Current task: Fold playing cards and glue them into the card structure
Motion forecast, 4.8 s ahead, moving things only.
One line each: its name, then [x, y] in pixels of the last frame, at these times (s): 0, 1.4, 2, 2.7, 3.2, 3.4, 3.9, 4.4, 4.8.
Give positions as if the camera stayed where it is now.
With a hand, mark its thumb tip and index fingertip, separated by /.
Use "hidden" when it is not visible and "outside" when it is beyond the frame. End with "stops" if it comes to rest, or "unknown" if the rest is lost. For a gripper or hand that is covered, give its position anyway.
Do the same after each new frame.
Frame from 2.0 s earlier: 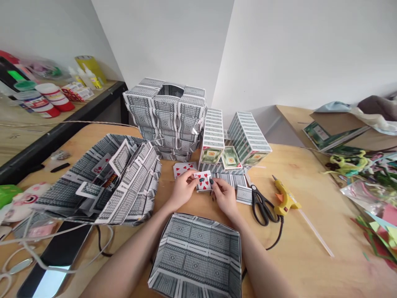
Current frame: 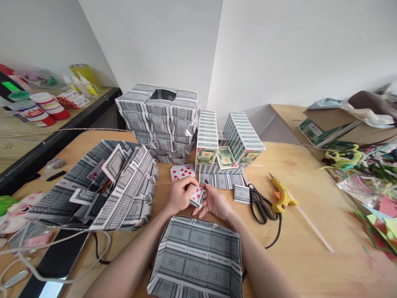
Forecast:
red-suited playing cards with grey patterned backs: [197, 196] [199, 198] [198, 191] [199, 186] [201, 183] [200, 183] [201, 183] stops
left hand: [192, 186]/[198, 189] [200, 186]/[202, 189] [197, 182]/[198, 185] [198, 186]/[202, 182] [195, 184]/[197, 179] [194, 184]/[195, 179] [200, 185]/[202, 182] stops
right hand: [205, 185]/[199, 191] [203, 192]/[200, 199] [204, 191]/[198, 193] [207, 189]/[201, 188] [203, 188]/[204, 186] stops

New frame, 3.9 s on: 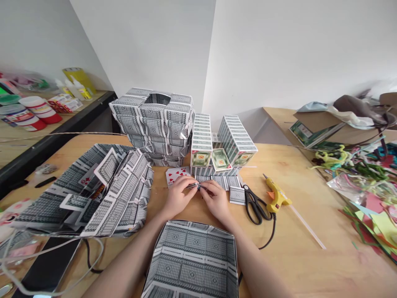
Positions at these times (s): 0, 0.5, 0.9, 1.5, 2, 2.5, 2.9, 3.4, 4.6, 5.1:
red-suited playing cards with grey patterned backs: [197, 185] [198, 186] [198, 188] stops
right hand: [202, 189]/[198, 187] [204, 188]/[201, 187] [204, 189]/[200, 189] [203, 189]/[202, 191] [206, 190]/[202, 189] [207, 191]/[201, 186] [205, 190]/[201, 188] [204, 190]/[202, 188] [203, 187]/[202, 186] [205, 185]/[206, 185]

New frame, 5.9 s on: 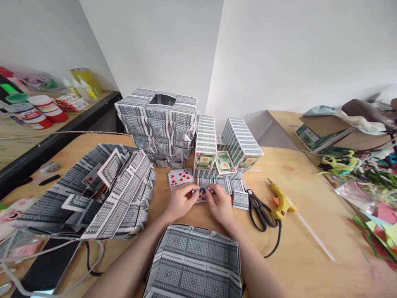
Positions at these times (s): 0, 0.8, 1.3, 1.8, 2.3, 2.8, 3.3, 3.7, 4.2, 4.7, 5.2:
left hand: [199, 192]/[201, 191] [195, 195]/[203, 190] [194, 194]/[201, 189] [195, 190]/[198, 184] [196, 192]/[203, 189] [192, 190]/[201, 181] [198, 191]/[200, 190] [197, 193]/[201, 189] [196, 194]/[203, 189] [197, 195]/[205, 188] [197, 192]/[201, 189]

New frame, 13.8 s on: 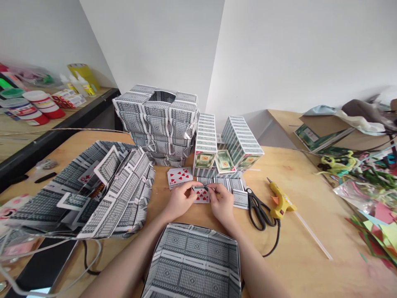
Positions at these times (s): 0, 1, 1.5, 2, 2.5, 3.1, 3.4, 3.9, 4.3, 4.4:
left hand: [194, 193]/[202, 185] [195, 188]/[202, 183] [190, 185]/[189, 178] [194, 194]/[198, 194] [205, 203]/[199, 186] [206, 206]/[200, 185] [206, 206]/[200, 187] [206, 208]/[201, 188] [208, 213]/[202, 189] [209, 213]/[203, 188]
right hand: [211, 189]/[207, 189] [206, 192]/[203, 195] [213, 187]/[209, 187] [211, 186]/[208, 186] [207, 189]/[203, 183] [202, 191]/[200, 185] [200, 193]/[201, 186] stops

